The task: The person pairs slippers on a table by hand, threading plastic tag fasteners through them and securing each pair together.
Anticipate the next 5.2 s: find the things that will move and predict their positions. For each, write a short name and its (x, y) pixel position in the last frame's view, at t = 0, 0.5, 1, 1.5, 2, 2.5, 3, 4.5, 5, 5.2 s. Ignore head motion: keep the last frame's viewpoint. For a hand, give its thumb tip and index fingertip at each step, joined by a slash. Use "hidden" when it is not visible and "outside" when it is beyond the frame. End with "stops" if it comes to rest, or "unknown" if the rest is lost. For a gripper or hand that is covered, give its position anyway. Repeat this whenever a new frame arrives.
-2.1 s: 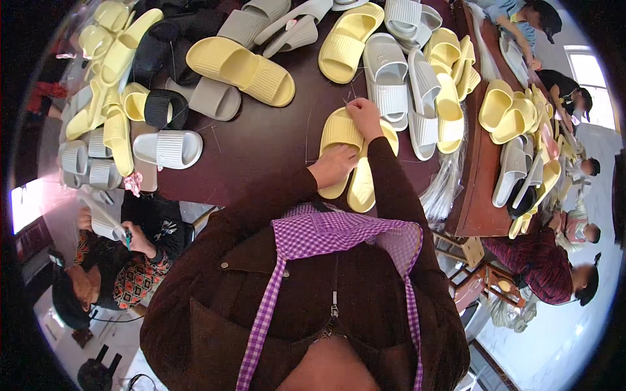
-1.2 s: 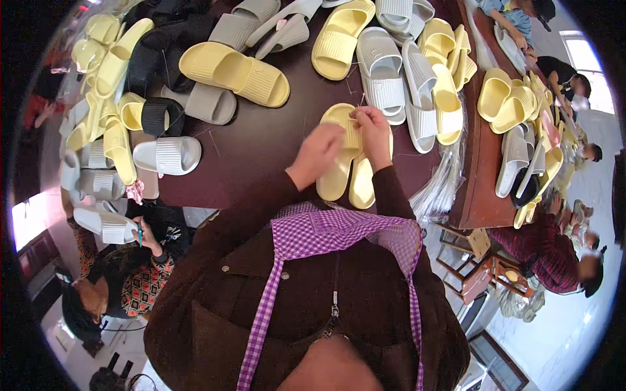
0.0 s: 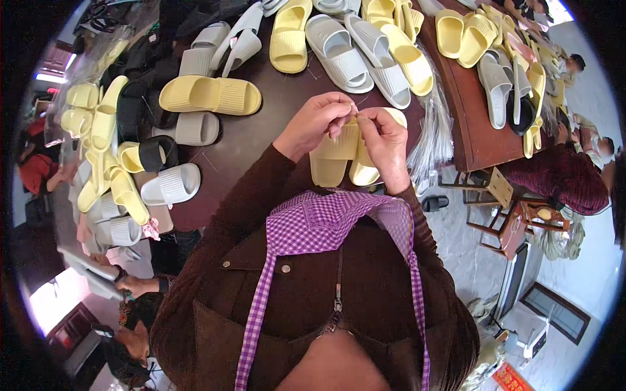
yellow ribbed slipper: (333, 153) (336, 155) (334, 156) (339, 151) (338, 142) (331, 139) (448, 105) hidden hidden hidden
yellow ribbed slipper: (368, 156) (369, 157) (368, 159) (370, 159) (365, 138) (367, 126) (473, 82) hidden hidden hidden
yellow ribbed slipper: (191, 94) (191, 94) (191, 94) (191, 94) (191, 94) (191, 94) (191, 94) (308, 153) (320, 143) (317, 125)
yellow ribbed slipper: (231, 96) (231, 96) (231, 96) (231, 96) (231, 96) (231, 96) (231, 96) (338, 129) (364, 127) (372, 119)
left hand: (349, 105)/(354, 111) (354, 110)/(357, 112) (352, 112)/(356, 114) (349, 117)/(352, 118) (334, 111)/(337, 106) (320, 156)/(320, 150) (261, 129)/(259, 126) (311, 144)/(313, 122) (295, 152)/(291, 129) (291, 144)/(294, 130)
right hand: (361, 119)/(359, 117) (364, 121)/(364, 122) (363, 123)/(362, 122) (363, 124)/(363, 122) (370, 118)/(372, 113) (345, 132)/(356, 135) (465, 98)/(469, 89) (366, 117)/(361, 115) (392, 120)/(386, 117) (400, 120)/(393, 117)

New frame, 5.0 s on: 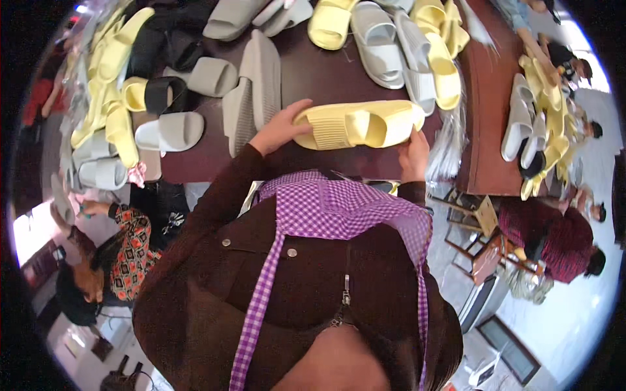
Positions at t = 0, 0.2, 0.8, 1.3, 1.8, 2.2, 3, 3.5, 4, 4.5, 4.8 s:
yellow ribbed slipper: (337, 126) (341, 107) (337, 120) (330, 122) stops
yellow ribbed slipper: (386, 123) (396, 118) (428, 155) (371, 132) stops
thin clear plastic tag fastener: hidden hidden hidden hidden hidden (427, 150) (375, 180) (381, 181) (364, 166) (368, 184) (359, 183)
left hand: (311, 128)/(312, 104) (309, 119)/(315, 106) (314, 78)/(323, 67) (300, 106)/(300, 91) (323, 121)/(325, 107) (318, 131)/(321, 121) (335, 140)/(341, 132) (367, 166)/(369, 167) (360, 161)/(358, 164) (348, 185)/(346, 179) (341, 180)/(339, 175)
right hand: (413, 125)/(407, 120) (421, 128)/(415, 123) (460, 141)/(457, 140) (396, 150)/(397, 146) (422, 150)/(425, 152) (422, 151)/(422, 156) (385, 177)/(384, 181) (403, 193)/(397, 194) (382, 150)/(371, 149) (383, 189)/(384, 198) (369, 188)/(371, 195)

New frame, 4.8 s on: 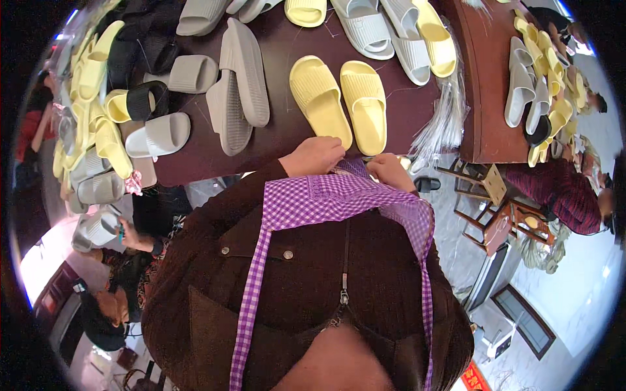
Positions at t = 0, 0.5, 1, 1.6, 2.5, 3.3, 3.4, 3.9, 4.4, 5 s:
yellow ribbed slipper: (320, 102) (320, 100) (318, 98) (316, 92) (318, 97) (328, 108) (331, 108) (335, 114) (337, 117) (339, 118)
yellow ribbed slipper: (364, 107) (364, 104) (363, 106) (363, 106) (363, 106) (363, 114) (364, 115) (368, 121) (370, 124) (371, 128)
thin clear plastic tag fastener: (358, 160) (386, 96) (389, 94) (349, 52) (339, 59) (355, 71) (356, 73) (361, 80) (359, 86) (371, 91)
left hand: (339, 159)/(335, 155) (336, 123)/(336, 118) (329, 113)/(332, 105) (330, 109)/(332, 95) (321, 73)/(322, 60) (343, 67)/(347, 68) (345, 68)/(351, 70) (352, 77)/(361, 80) (356, 83)/(357, 90) (366, 91)/(366, 95)
right hand: (369, 164)/(372, 172) (366, 107)/(370, 110) (393, 89)/(394, 91) (355, 58)/(357, 57) (340, 56)/(341, 54) (365, 79)/(364, 72) (366, 82)/(364, 77) (370, 89)/(370, 82) (372, 94)/(372, 86) (377, 92)/(376, 87)

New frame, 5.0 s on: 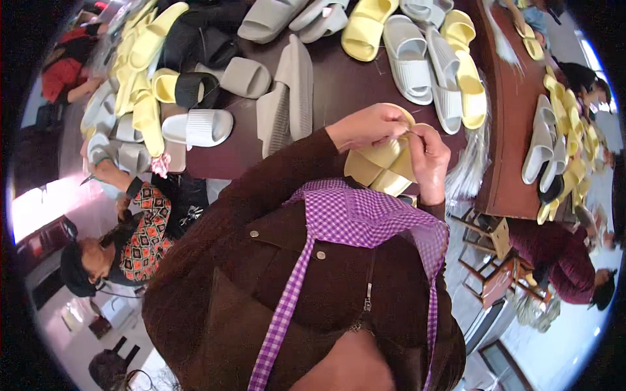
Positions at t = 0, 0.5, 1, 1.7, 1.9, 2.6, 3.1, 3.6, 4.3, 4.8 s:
yellow ribbed slipper: (375, 152) (363, 133) (365, 133) (528, 99) stops
yellow ribbed slipper: (401, 166) (398, 154) (399, 135) (534, 120) stops
gray ribbed slipper: (297, 86) (297, 86) (304, 88) (319, 82) (330, 84) (296, 74) (294, 79) stops
gray ribbed slipper: (273, 119) (273, 119) (287, 126) (352, 122) (356, 134) (307, 126) (302, 126) stops
light gray ribbed slipper: (405, 41) (405, 41) (405, 41) (405, 41) (405, 41) (400, 52) (390, 84) (362, 65) (422, 113) (422, 112)
light gray ribbed slipper: (415, 78) (415, 78) (415, 78) (415, 78) (415, 78) (408, 91) (431, 133) (476, 167) (487, 201) (487, 200)
left hand: (406, 132)/(405, 135) (319, 95)/(318, 77) (272, 103)/(271, 97) (336, 99)/(336, 93) (350, 108)/(353, 95) (313, 101)/(318, 86) (358, 68)/(362, 63) (308, 47)/(308, 30) (385, 81)/(389, 49) (383, 68)/(391, 45)
right hand: (414, 134)/(414, 129) (409, 152)/(411, 150) (380, 132)/(389, 137) (493, 129)/(494, 120) (408, 128)/(407, 123) (414, 115)/(411, 115) (439, 161)/(439, 152) (507, 201)/(511, 197) (524, 225)/(536, 223) (521, 223)/(533, 220)

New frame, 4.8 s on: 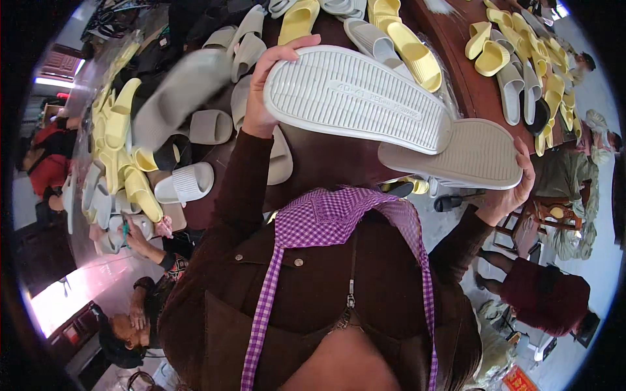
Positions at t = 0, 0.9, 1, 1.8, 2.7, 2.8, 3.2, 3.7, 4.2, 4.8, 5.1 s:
light gray ribbed slipper: (356, 99) (329, 132) (329, 133) (333, 131) (335, 132) (335, 132) (337, 128) (375, 102) (373, 132) (375, 156) (371, 157)
light gray ribbed slipper: (457, 154) (396, 139) (392, 137) (375, 130) (377, 134) (377, 134) (375, 122) (422, 95) (418, 127) (416, 142) (414, 143)
left hand: (297, 77)/(296, 54) (311, 88)/(310, 82) (312, 89)/(310, 82) (328, 170)/(318, 155) (322, 148)/(312, 138) (316, 132)/(308, 126) (319, 130)/(311, 122) (309, 137)/(309, 130) (434, 260)/(452, 200) (443, 223)/(474, 161) (437, 223)/(468, 163)
right hand: (507, 163)/(519, 154) (404, 91)/(404, 84) (396, 88)/(396, 81) (400, 148)/(398, 140) (403, 148)/(402, 141) (400, 151)/(399, 143) (347, 125)/(357, 113) (412, 103)/(392, 95) (392, 110)/(371, 106) (396, 143)/(404, 164) (391, 150)/(413, 169)

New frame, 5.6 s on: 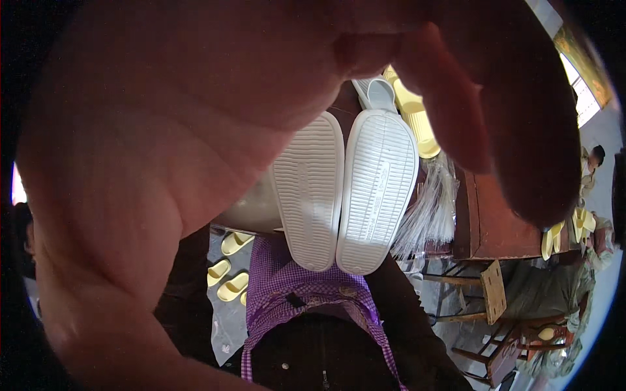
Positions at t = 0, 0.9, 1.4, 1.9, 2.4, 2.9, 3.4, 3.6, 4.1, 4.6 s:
light gray ribbed slipper: (308, 189) (329, 187) (301, 192) (294, 203) stops
light gray ribbed slipper: (377, 189) (391, 194) (348, 175) (338, 189) stops
thin clear plastic tag fastener: hidden hidden hidden (386, 237) (410, 260) (388, 273) (388, 253) (381, 252) (292, 254) (212, 270)
left hand: (258, 122)/outside (210, 136)/outside (191, 175)/(185, 20) (259, 207)/(276, 66) (338, 254)/(345, 242) (372, 274)/(365, 265) (383, 264)/(381, 260) (375, 270)/(375, 271) (257, 268)/(258, 269) (202, 273)/(205, 273)
right hand: (358, 195)/(378, 205) (365, 205)/(380, 197) (326, 182)/(333, 176) (394, 242)/(394, 239) (419, 262)/(421, 259) (398, 281)/(399, 273) (406, 240)/(403, 224) (406, 235)/(404, 220) (416, 224)/(415, 212) (422, 235)/(419, 215)

